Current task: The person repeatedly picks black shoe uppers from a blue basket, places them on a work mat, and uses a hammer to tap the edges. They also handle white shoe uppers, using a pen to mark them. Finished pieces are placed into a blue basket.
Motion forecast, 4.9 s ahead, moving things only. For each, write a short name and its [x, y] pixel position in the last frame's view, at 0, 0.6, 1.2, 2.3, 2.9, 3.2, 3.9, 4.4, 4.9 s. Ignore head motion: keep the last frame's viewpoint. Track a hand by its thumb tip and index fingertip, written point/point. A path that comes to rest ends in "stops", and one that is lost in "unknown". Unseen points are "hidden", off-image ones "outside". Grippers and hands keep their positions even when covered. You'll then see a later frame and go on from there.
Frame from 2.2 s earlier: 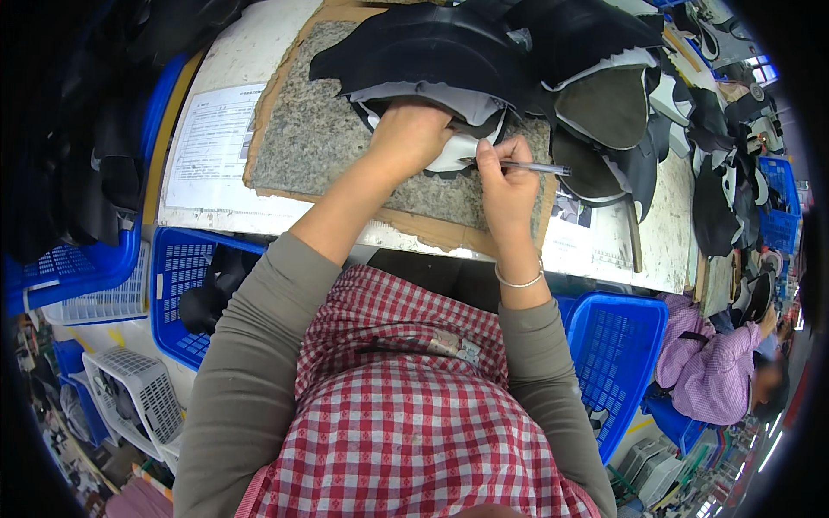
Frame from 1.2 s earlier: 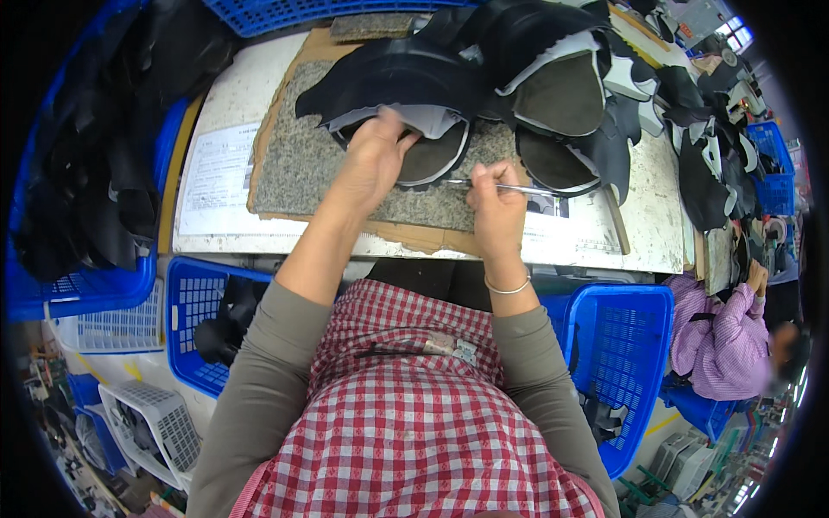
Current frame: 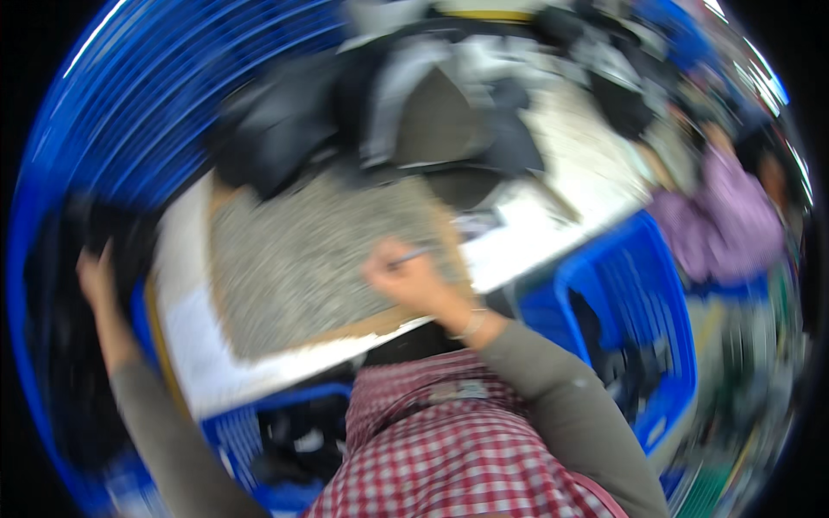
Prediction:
marking pen: [405, 258] [406, 238] [430, 232] [404, 248] [423, 238] [421, 240] [431, 248] [432, 249] [416, 269]
black shoe upper with white lining: [114, 240] [158, 244] [320, 233] [330, 223] [338, 233] [246, 192] [330, 198] stops
black shoe upper with white lining: hidden hidden hidden hidden hidden hidden [130, 402] [143, 305] [230, 261]
left hand: [110, 241]/[98, 242] [110, 218]/[124, 212] [356, 310]/[343, 287] [342, 232]/[328, 236] [280, 228]/[272, 197] [126, 199]/[122, 157] [129, 337]/[110, 359] [202, 300]/[182, 285] [190, 234]/[162, 205]
right hand: [365, 268]/[378, 268] [374, 232]/[367, 240] [412, 207]/[394, 196] [366, 266]/[383, 264] [387, 254]/[406, 260] [385, 258]/[402, 263] [396, 256]/[413, 261] [391, 252]/[382, 260] [381, 268]/[372, 257]

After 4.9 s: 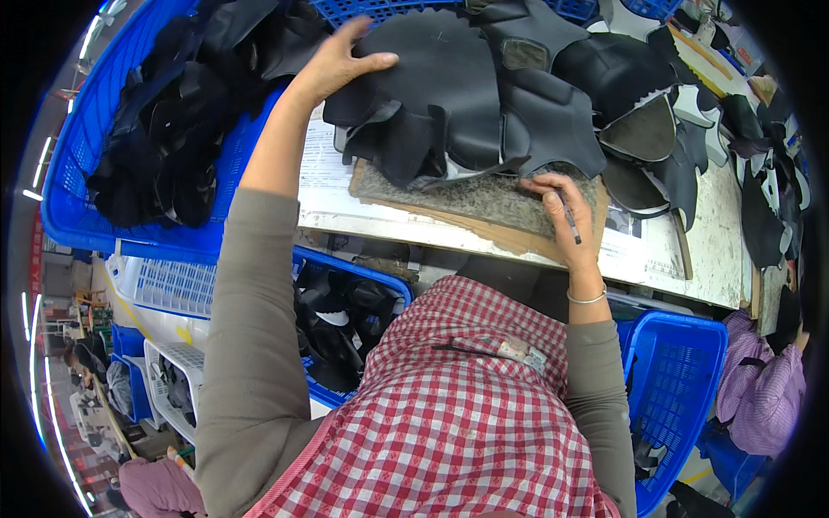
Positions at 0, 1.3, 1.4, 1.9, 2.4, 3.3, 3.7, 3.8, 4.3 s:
marking pen: [569, 215] [499, 180] [498, 182] [494, 180] [514, 183] [514, 188] [513, 187] [505, 190] [440, 191]
black shoe upper with white lining: [421, 101] [403, 143] [402, 145] [402, 146] [398, 129] [350, 79] stops
black shoe upper with white lining: hidden hidden hidden hidden hidden [163, 111] [140, 129] [171, 124] [310, 165]
right hand: [544, 193]/[537, 182] [458, 179]/[471, 185] [458, 177]/[472, 187] [457, 179]/[472, 187] [474, 179]/[490, 191] [474, 181]/[490, 193] [475, 172]/[466, 180] [469, 176]/[459, 183] [401, 190]/[404, 164]

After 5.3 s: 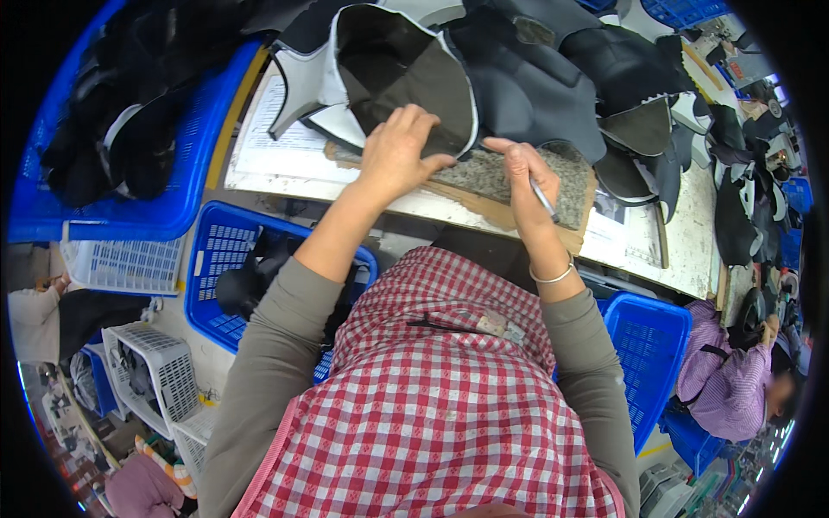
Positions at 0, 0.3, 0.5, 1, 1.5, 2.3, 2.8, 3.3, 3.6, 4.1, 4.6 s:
marking pen: [539, 194] [549, 130] [580, 130] [525, 150] [508, 145] [502, 138] [490, 134] [514, 149] [520, 151] stops
black shoe upper with white lining: [382, 84] [447, 71] [468, 75] [447, 81] [402, 82] [546, 99] [378, 75] [221, 65] [265, 73] [262, 87] [262, 87]
black shoe upper with white lining: [140, 149] [140, 149] [140, 149] [140, 149] [140, 149] [140, 149] [140, 149] [140, 149] [140, 149] [145, 136] [122, 107]
left hand: [440, 154]/[434, 122] [415, 130]/[417, 111] [411, 126]/[406, 106] [423, 132]/[445, 101] [448, 126]/[447, 105] [417, 104]/[424, 69] [266, 58]/[248, 47] [138, 111]/[143, 103] [281, 102]/[267, 101] [135, 145]/[126, 135] [125, 115]/[120, 128]
right hand: [498, 148]/[486, 140] [528, 102]/[516, 103] [569, 103]/[549, 108] [486, 133]/[477, 136] [465, 132]/[479, 142] [465, 126]/[476, 135] [458, 129]/[468, 135] [474, 135]/[486, 147] [485, 136]/[497, 151] stops

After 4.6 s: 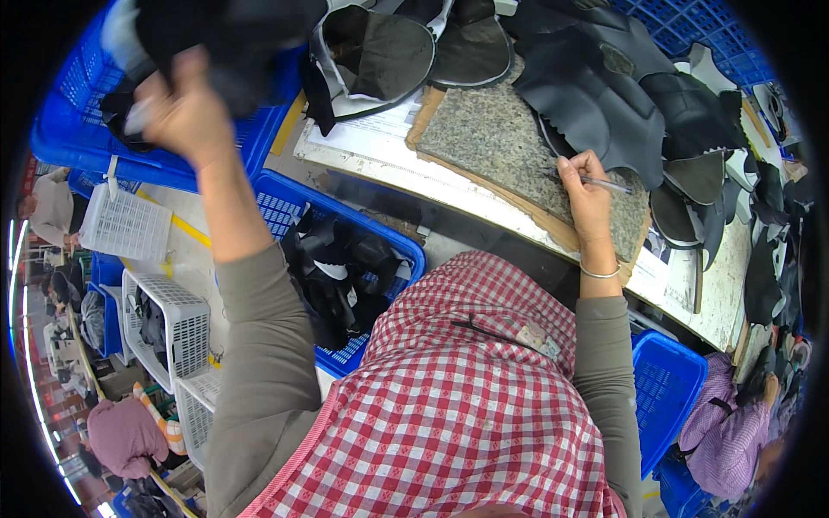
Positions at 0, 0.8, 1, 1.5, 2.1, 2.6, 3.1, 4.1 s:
marking pen: [593, 180] [609, 184] [607, 183] [577, 177] [606, 176] [599, 179] [587, 189] [577, 171]
black shoe upper with white lining: [207, 45] [500, 114] [493, 102] [491, 104] [504, 86] [458, 45] [396, 28] [396, 28]
left hand: [208, 55]/[200, 67] [505, 197]/[541, 154] [523, 146]/[552, 124] [526, 141]/[553, 121] [528, 114]/[545, 80] [376, 4]/outside outside unknown
right hand: [560, 159]/[568, 173] [584, 154]/[576, 172] [575, 157]/[573, 169] [542, 158]/[553, 167] [565, 159]/[574, 178] [558, 166]/[572, 185] [550, 175]/[561, 191] [549, 151]/[534, 162]

